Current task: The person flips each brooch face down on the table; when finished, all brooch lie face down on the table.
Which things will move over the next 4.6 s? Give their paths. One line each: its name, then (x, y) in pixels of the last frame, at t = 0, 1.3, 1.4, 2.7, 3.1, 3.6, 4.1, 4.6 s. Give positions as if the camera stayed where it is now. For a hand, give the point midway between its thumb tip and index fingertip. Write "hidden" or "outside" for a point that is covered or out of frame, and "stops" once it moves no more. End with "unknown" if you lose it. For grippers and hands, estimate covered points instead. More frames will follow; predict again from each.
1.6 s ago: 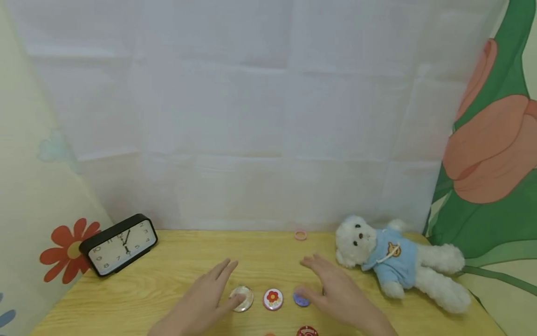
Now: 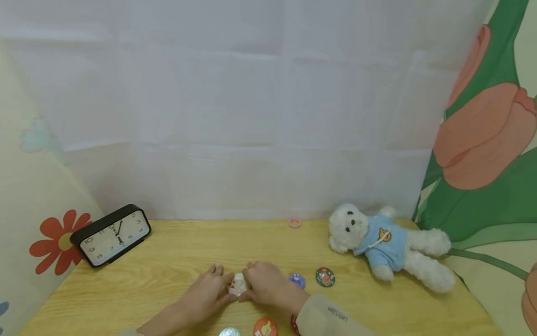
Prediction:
cream brooch with silver back: (237, 284) (239, 283) (239, 283) (236, 267) (236, 258) (233, 249) (237, 249) (237, 256)
left hand: (219, 284) (222, 284) (222, 281) (215, 265) (217, 258) (216, 250) (217, 248) (221, 256)
right hand: (228, 292) (227, 290) (226, 288) (225, 263) (223, 253) (220, 247) (226, 249) (226, 249)

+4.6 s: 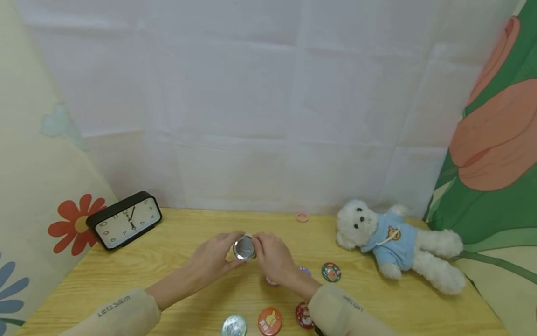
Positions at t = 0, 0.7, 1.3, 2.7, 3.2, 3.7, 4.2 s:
cream brooch with silver back: (244, 247) (241, 263) (240, 276) hidden hidden hidden hidden
white brooch with red flower: (271, 280) hidden hidden (274, 276) (275, 276) (276, 264) (273, 279)
left hand: (228, 247) (224, 265) (225, 276) (256, 278) (257, 274) (255, 259) (255, 270)
right hand: (233, 240) (226, 262) (224, 276) (258, 275) (258, 273) (259, 261) (261, 270)

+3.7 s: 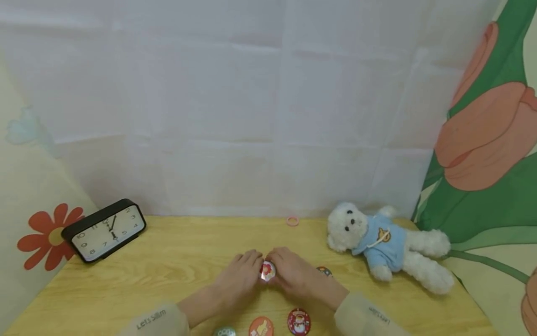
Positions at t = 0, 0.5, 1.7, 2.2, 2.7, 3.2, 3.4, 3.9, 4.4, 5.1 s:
white brooch with red flower: (267, 271) (264, 287) (264, 280) (263, 259) (262, 228) (262, 229) (263, 233) (265, 247) (266, 252) (263, 273)
left hand: (245, 266) (245, 278) (246, 275) (242, 255) (243, 227) (244, 226) (246, 230) (247, 246) (247, 253) (243, 272)
right hand: (250, 268) (251, 278) (246, 277) (249, 254) (247, 225) (247, 225) (250, 230) (251, 238) (249, 240) (248, 271)

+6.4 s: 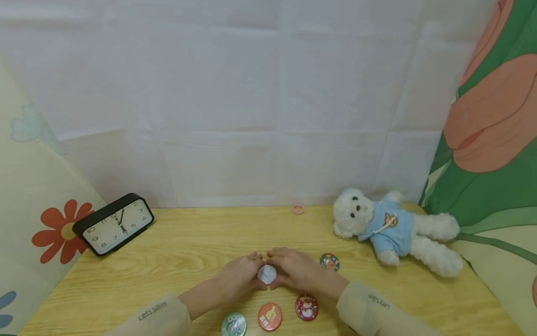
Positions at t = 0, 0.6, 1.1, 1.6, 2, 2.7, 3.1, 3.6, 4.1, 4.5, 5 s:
small purple brooch: (301, 268) (301, 268) (301, 268) (302, 269) (303, 265) (294, 235) (295, 229) (293, 229) (293, 239) (292, 243) (294, 251)
left hand: (249, 275) (271, 271) (280, 272) (284, 269) (283, 263) (273, 235) (274, 229) (274, 232) (276, 241) (275, 243) (276, 252)
right hand: (252, 270) (282, 268) (287, 269) (286, 268) (286, 263) (277, 234) (278, 229) (277, 231) (276, 235) (274, 235) (277, 249)

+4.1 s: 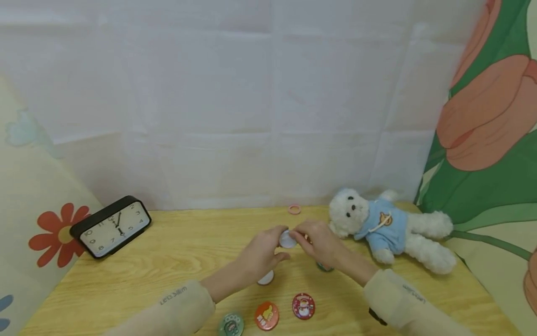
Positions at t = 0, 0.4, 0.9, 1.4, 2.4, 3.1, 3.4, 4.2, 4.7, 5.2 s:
small purple brooch: (288, 239) (287, 243) (290, 250) (291, 267) hidden hidden hidden hidden hidden (291, 270)
dark green patterned brooch: (325, 265) (325, 265) (325, 265) (325, 265) (325, 265) (325, 262) (321, 264) (318, 267) (315, 249) (311, 229)
left hand: (272, 241) (271, 243) (273, 252) (276, 267) (285, 260) (297, 266) (300, 265) (295, 266) (290, 246) (289, 228)
right hand: (272, 235) (270, 235) (273, 249) (275, 264) (293, 258) (306, 262) (301, 260) (300, 265) (299, 247) (294, 229)

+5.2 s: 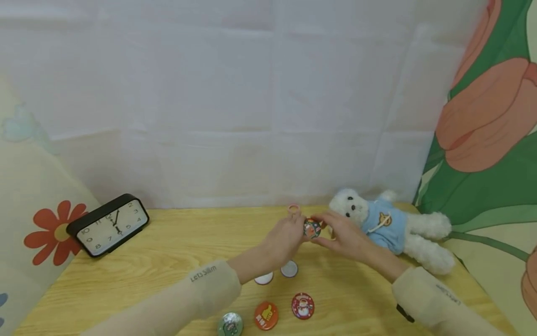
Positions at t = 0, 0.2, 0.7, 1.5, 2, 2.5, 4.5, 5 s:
dark green patterned brooch: (311, 229) (311, 230) (312, 232) (315, 236) (316, 244) (317, 258) (318, 266) (318, 266)
left hand: (289, 228) (289, 231) (291, 231) (295, 236) (295, 248) (297, 259) (204, 325) (213, 322)
right hand: (293, 228) (293, 229) (294, 231) (299, 227) (299, 243) (300, 256) (212, 323) (213, 318)

